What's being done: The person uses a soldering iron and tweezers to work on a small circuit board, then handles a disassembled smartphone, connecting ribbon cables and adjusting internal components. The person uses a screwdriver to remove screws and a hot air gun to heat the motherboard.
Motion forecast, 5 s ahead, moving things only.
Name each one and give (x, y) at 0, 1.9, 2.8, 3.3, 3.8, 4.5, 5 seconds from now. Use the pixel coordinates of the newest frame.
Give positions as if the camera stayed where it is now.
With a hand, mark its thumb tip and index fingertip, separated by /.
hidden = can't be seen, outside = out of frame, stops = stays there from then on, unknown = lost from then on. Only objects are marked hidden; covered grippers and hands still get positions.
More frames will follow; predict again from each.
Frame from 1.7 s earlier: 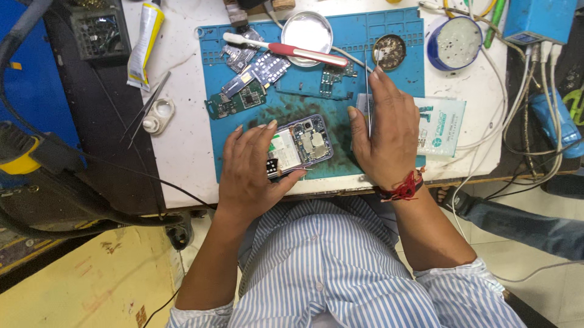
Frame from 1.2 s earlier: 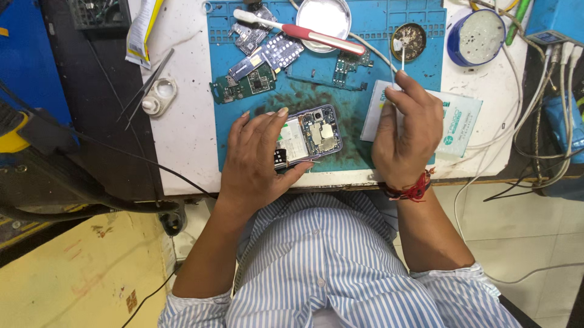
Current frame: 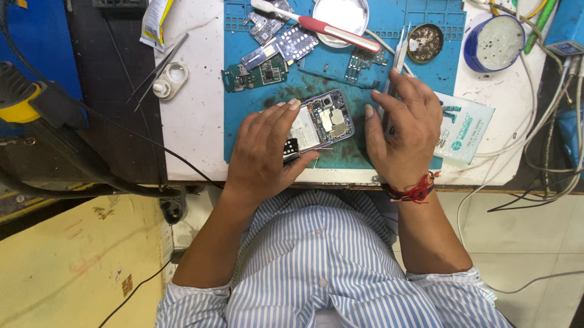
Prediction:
opened blue smartphone: (307, 128) (298, 152) (297, 172) (299, 172) (306, 167) (307, 152) (308, 141)
phone motherboard with cameras and metal shields: (332, 118) (326, 145) (326, 169) (329, 170) (334, 164) (336, 150) (336, 135)
silver tweezers: (398, 64) (398, 80) stops
yellow-handled tool: hidden hidden hidden hidden (473, 165) (467, 144) hidden
left hand: (316, 156)/(293, 107) (305, 182)/(274, 148) (303, 205)/(268, 178) (304, 206)/(270, 178) (308, 196)/(280, 175) (310, 184)/(282, 159) (313, 168)/(289, 145)
right hand: (371, 110)/(377, 95) (480, 43)/(480, 23) (383, 183)/(368, 174) (386, 185)/(369, 175) (388, 181)/(368, 162) (388, 160)/(369, 146) unknown

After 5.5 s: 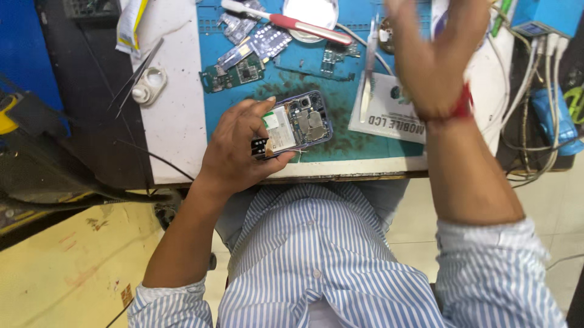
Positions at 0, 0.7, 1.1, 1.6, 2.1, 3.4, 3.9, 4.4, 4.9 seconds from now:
opened blue smartphone: (283, 128) (284, 127) (272, 112) (275, 110) (275, 113) (278, 116) (275, 116) (283, 123) (284, 124)
phone motherboard with cameras and metal shields: (309, 120) (313, 124) (300, 106) (301, 105) (299, 108) (305, 109) (302, 109) (308, 116) (310, 118)
Mobile LCD packet: (397, 109) (397, 109) (397, 109) (397, 109) (397, 109) (415, 91) (408, 98) stops
SIM card tray: hidden hidden (321, 117) (328, 112) (403, 98) hidden (409, 97) stops
left hand: (290, 155)/(264, 126) (287, 158)/(256, 131) (282, 142)/(248, 118) (282, 140)/(251, 119) (281, 143)/(252, 119) (285, 143)/(267, 94) (288, 150)/(263, 99) (296, 159)/(268, 114) (298, 162)/(270, 115)
right hand: (366, 43)/(381, 19) (332, 154)/(343, 132) (326, 118)/(325, 109) (336, 111)/(328, 106) (407, 101)/(407, 93) (345, 92)/(354, 78) (322, 104)/(333, 85) (340, 164)/(347, 160) (349, 196)/(358, 192)

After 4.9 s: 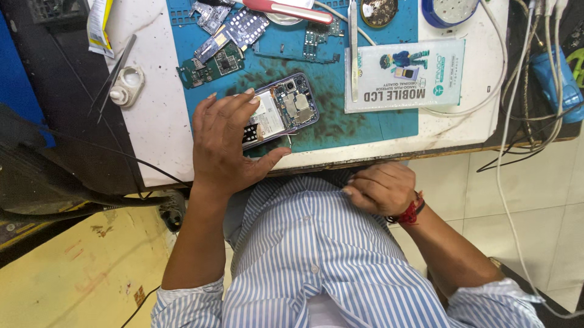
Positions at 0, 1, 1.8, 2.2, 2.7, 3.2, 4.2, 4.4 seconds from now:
opened blue smartphone: (269, 112) (266, 114) (265, 116) (261, 112) (256, 101) stops
phone motherboard with cameras and metal shields: (297, 103) (292, 105) (291, 106) (289, 103) (290, 89) stops
red precision screwdriver: hidden (449, 188) (439, 193) (445, 193) (431, 176) (323, 54) (304, 55) (303, 56)
workbench tool drawer: hidden (415, 182) (417, 181) (417, 181) (417, 181) (432, 170) (372, 168) (372, 169)
left hand: (290, 151)/(254, 104) (285, 152)/(252, 105) (285, 155)/(252, 109) (283, 153)/(249, 104) (291, 162)/(274, 139) (370, 208)/(376, 207) (386, 214)/(369, 189) (385, 206)/(371, 184)
right hand: (348, 183)/(356, 179) (371, 198)/(381, 195) (448, 203)/(456, 186) (448, 199)/(453, 190) (431, 182)/(431, 166) (333, 69)/(363, 34) (318, 70)/(333, 47) (315, 71)/(330, 48)

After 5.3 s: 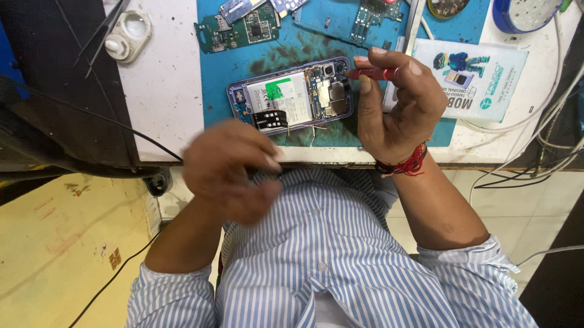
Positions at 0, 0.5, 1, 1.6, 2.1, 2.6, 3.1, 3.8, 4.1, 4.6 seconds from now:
opened blue smartphone: (290, 97) (291, 98) (291, 96) (289, 97) (291, 97) (290, 98) (292, 99) (303, 104) stops
red precision screwdriver: (379, 74) (356, 58) (352, 62) (351, 64) (357, 60) (359, 57) (373, 58) (449, 47) (447, 43) (434, 28)
left hand: (277, 167)/(271, 165) (279, 103)/(279, 99) (281, 98)/(282, 94) (279, 96)/(281, 92) (279, 97)/(281, 92) (279, 97)/(281, 93) (284, 95)/(283, 88) (303, 91)/(316, 63) (331, 169)/(324, 118) (338, 162)/(321, 106)
right hand: (370, 82)/(407, 69) (348, 71)/(362, 53) (366, 63)/(367, 39) (367, 64)/(368, 40) (367, 66)/(372, 37) (376, 59)/(374, 33) (396, 54)/(428, 17) (463, 51)/(521, 19) (453, 49)/(501, 15) (431, 44)/(462, 7)

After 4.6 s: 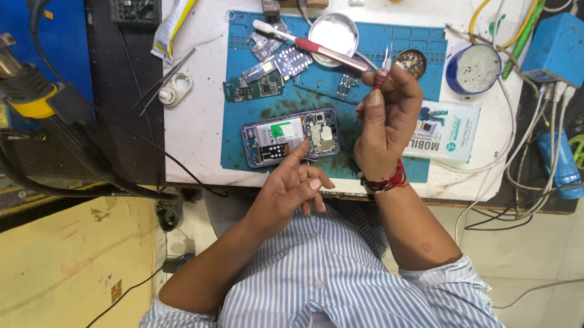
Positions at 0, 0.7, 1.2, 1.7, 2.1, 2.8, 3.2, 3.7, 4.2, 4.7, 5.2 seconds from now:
opened blue smartphone: (290, 138) (289, 137) (288, 136) (285, 136) (280, 136) (277, 135) stops
phone motherboard with cameras and metal shields: (320, 133) (320, 133) (320, 133) (320, 133) (320, 133) (320, 133) (317, 130) (311, 129) (311, 129) (342, 116) (379, 105)
red precision screwdriver: (376, 87) (356, 117) (347, 152) (317, 176) (305, 186) (342, 127) (336, 112) (351, 117) (326, 170) (384, 152) (429, 139)
left hand: (314, 182)/(305, 141) (306, 174)/(306, 142) (301, 170)/(305, 140) (297, 169)/(302, 141) (294, 170)/(300, 141) (295, 170)/(301, 140) (295, 171)/(301, 141) (295, 171)/(300, 139) (291, 179)/(295, 143) (283, 167)/(250, 123) (284, 165)/(255, 129)
right hand: (375, 97)/(391, 74) (350, 119)/(357, 93) (316, 152)/(344, 117) (310, 159)/(311, 145) (299, 171)/(300, 154) (328, 131)/(330, 120) (332, 130)/(328, 118) (330, 138)/(335, 125) (317, 157)/(317, 139) (356, 125)/(363, 118) (397, 121)/(400, 122)

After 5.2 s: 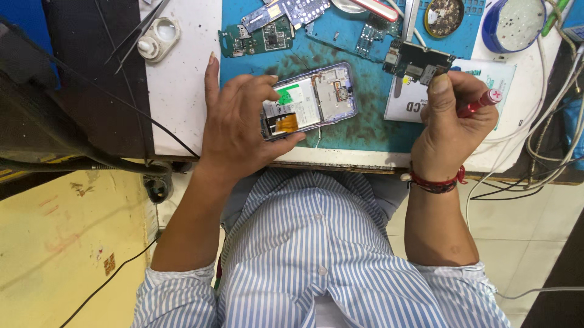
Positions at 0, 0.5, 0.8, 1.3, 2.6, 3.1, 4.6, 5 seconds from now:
opened blue smartphone: (297, 103) (213, 46) (194, 25) (196, 39) stops
phone motherboard with cameras and metal shields: (417, 63) (389, 87) (368, 98) (326, 105) (318, 99) (306, 98) (316, 107) (316, 107)
silver tweezers: (410, 23) (410, 23) (410, 23) (410, 23) (410, 23) (410, 23) (461, 70) (424, 121)
red precision screwdriver: (478, 104) (453, 118) (434, 117) (352, 155) (378, 137) (332, 126) (434, 62) (434, 62)
left hand: (301, 134)/(272, 91) (232, 81)/(176, 74) (220, 53)/(162, 41) (276, 105)/(246, 75) (307, 128)/(297, 78) (288, 125)/(288, 82) (322, 134)/(303, 78) (321, 134)/(301, 80)
right hand: (441, 82)/(441, 84) (414, 103)/(417, 100) (398, 109)/(397, 106) (346, 138)/(347, 121) (358, 119)/(363, 112) (326, 119)/(337, 85) (452, 81)/(460, 78) (418, 116)/(428, 112)

